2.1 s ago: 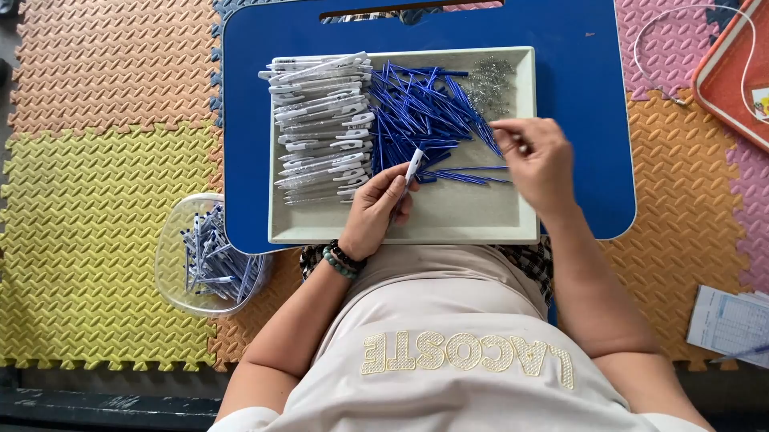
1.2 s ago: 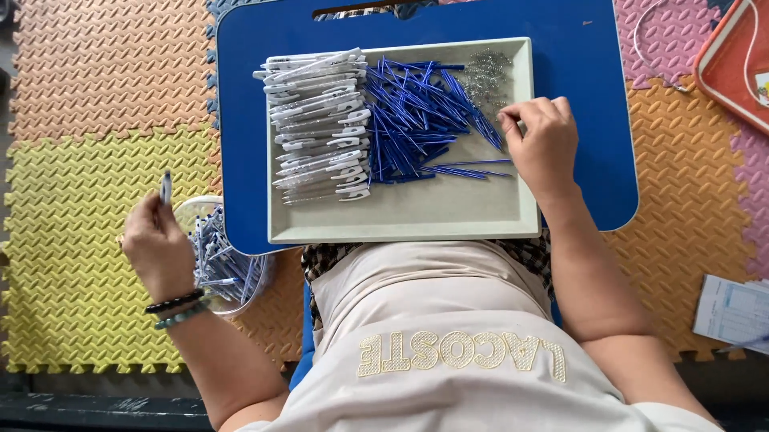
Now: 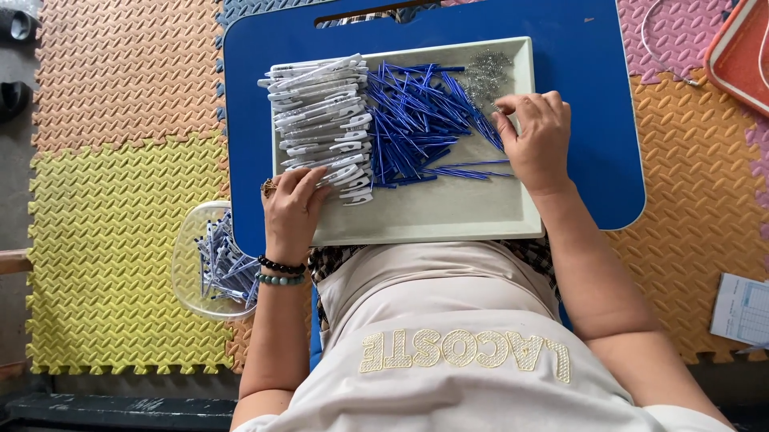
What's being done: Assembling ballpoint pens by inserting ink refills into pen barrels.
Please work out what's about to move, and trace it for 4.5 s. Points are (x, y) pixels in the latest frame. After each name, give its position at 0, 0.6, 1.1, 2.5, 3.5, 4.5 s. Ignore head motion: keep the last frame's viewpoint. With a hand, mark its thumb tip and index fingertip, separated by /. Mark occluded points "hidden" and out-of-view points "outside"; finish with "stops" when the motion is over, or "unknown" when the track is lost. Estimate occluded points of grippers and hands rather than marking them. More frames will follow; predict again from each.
white and clear pen barrel: (330, 192) (354, 166) (418, 166) (435, 181) (417, 160) (432, 173)
thin blue ink refill: (473, 163) (473, 163) (473, 163) (473, 163) (464, 159) (473, 142)
small metal spring: hidden hidden (496, 102) (439, 162) hidden hidden
left hand: (329, 184)/(326, 170) (348, 181)/(349, 161) (423, 186)/(426, 160) (433, 197)/(437, 172) (422, 188)/(420, 159) (428, 200)/(429, 168)
right hand: (492, 111)/(496, 106) (503, 103)/(491, 90) (496, 105)/(494, 103) (441, 165)/(447, 155) (473, 131)/(473, 127) (505, 133)/(508, 136)

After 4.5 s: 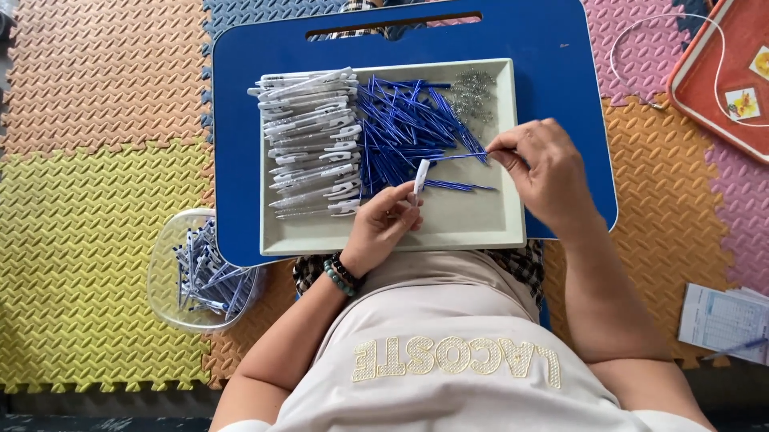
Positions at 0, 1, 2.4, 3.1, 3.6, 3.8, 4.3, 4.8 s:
short blue pen plunger: hidden (448, 145) (434, 145) (430, 154) (429, 155) hidden hidden hidden
right hand: (489, 148)/(491, 151) (443, 142)/(445, 139) (434, 143)/(437, 125) (436, 143)/(432, 136) (434, 146)/(432, 149) (433, 145)/(435, 150) (432, 148)/(435, 154) (428, 149)/(441, 157)

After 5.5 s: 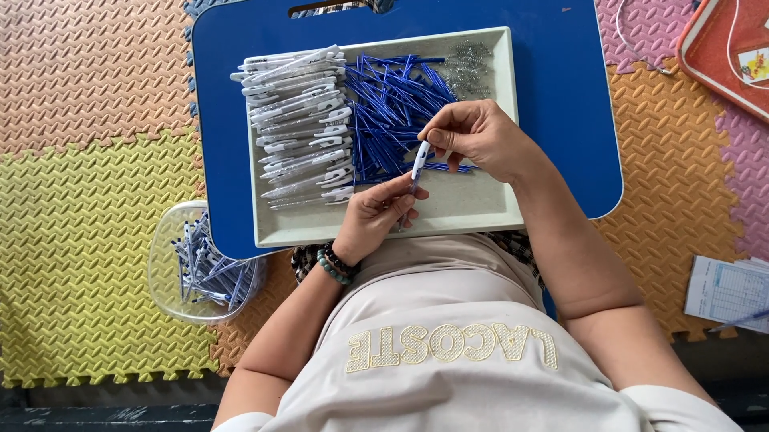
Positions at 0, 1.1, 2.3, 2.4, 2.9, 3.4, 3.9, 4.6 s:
white and clear pen barrel: hidden hidden (314, 198) (315, 198) (311, 201) (409, 170) (412, 176) (402, 168)
small metal spring: hidden hidden hidden hidden (487, 93) (454, 113) (412, 152) hidden
left hand: (410, 200)/(413, 172) (320, 184)/(319, 164) (325, 205)/(330, 199) (326, 205)/(330, 197) (313, 201)/(319, 192) (405, 192)/(410, 167) (409, 195)/(413, 166) (400, 193)/(402, 161)
right hand: (428, 134)/(426, 137) (491, 96)/(494, 94) (475, 115)/(478, 117) (479, 109)/(481, 111) (494, 98)/(483, 86) (458, 117)/(466, 109) (418, 154)/(420, 147) (446, 169)/(449, 164)

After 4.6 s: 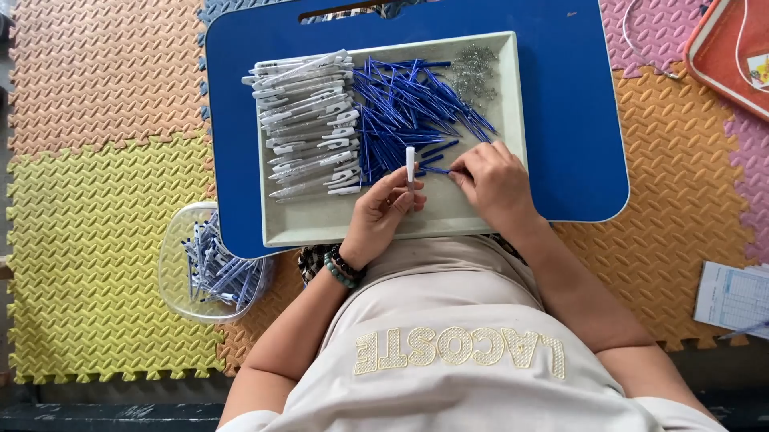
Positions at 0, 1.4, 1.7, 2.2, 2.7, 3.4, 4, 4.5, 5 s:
white and clear pen barrel: (410, 172) (425, 178) (425, 179) (420, 175) stops
thin blue ink refill: (452, 172) (475, 112) (453, 123) hidden hidden hidden hidden hidden hidden
left hand: (407, 197)/(409, 165) (415, 200)/(424, 177) stops
right hand: (452, 173)/(456, 168) (484, 104)/(491, 86) (460, 118)/(486, 74) (455, 150)/(455, 145) (448, 146)/(448, 145) (466, 127)/(456, 115) (446, 152)/(442, 143) (450, 153)/(445, 145) (456, 142)/(446, 131)

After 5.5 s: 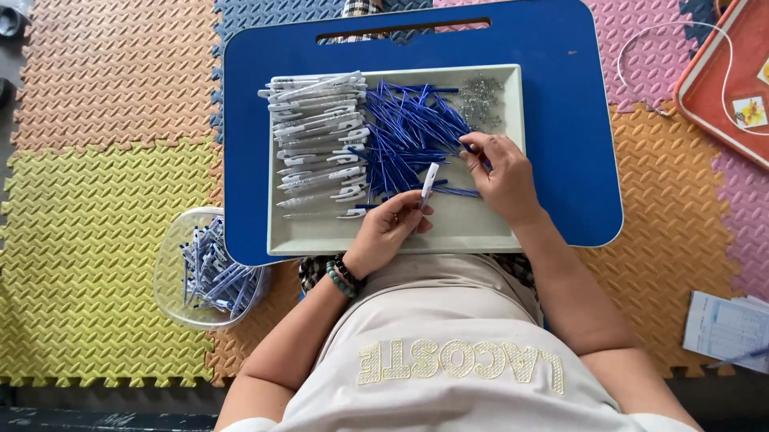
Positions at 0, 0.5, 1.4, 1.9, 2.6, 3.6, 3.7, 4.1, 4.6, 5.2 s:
short blue pen plunger: (475, 154) (467, 130) (448, 148) (450, 151) (448, 147) (435, 153) (419, 159) (406, 160) (446, 151) (457, 162)
right hand: (465, 153)/(461, 138) (465, 124)/(478, 107) (444, 149)/(446, 129) (449, 147)/(447, 130) (448, 139)/(443, 128) (437, 146)/(427, 137) (418, 160)/(414, 146) (407, 161)/(398, 148) (452, 137)/(449, 134) (465, 146)/(460, 149)

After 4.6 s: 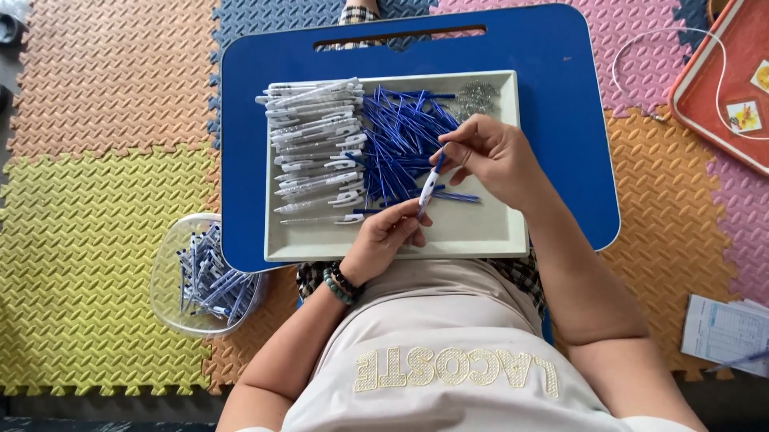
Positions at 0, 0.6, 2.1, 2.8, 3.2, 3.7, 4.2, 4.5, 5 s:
white and clear pen barrel: (425, 196) (431, 202) (433, 205) (431, 202) (431, 203) (418, 194) (209, 156) (152, 242) hidden
short blue pen plunger: (441, 158) (453, 169) hidden hidden hidden hidden hidden hidden hidden
left hand: (413, 222)/(423, 199) (416, 223)/(426, 203) (415, 222)/(424, 203) (414, 220)/(423, 201) (414, 221)/(424, 202) (408, 214)/(416, 195) (232, 184)/(225, 170) (151, 264)/(152, 254) (284, 219)/(289, 209)
right hand: (447, 145)/(444, 142) (459, 154)/(456, 157) (456, 168)/(472, 200) (456, 169)/(456, 179) (452, 172)/(460, 187) (476, 136)/(475, 145) (495, 142)/(489, 139) (492, 136)/(491, 139) (492, 134)/(498, 137)

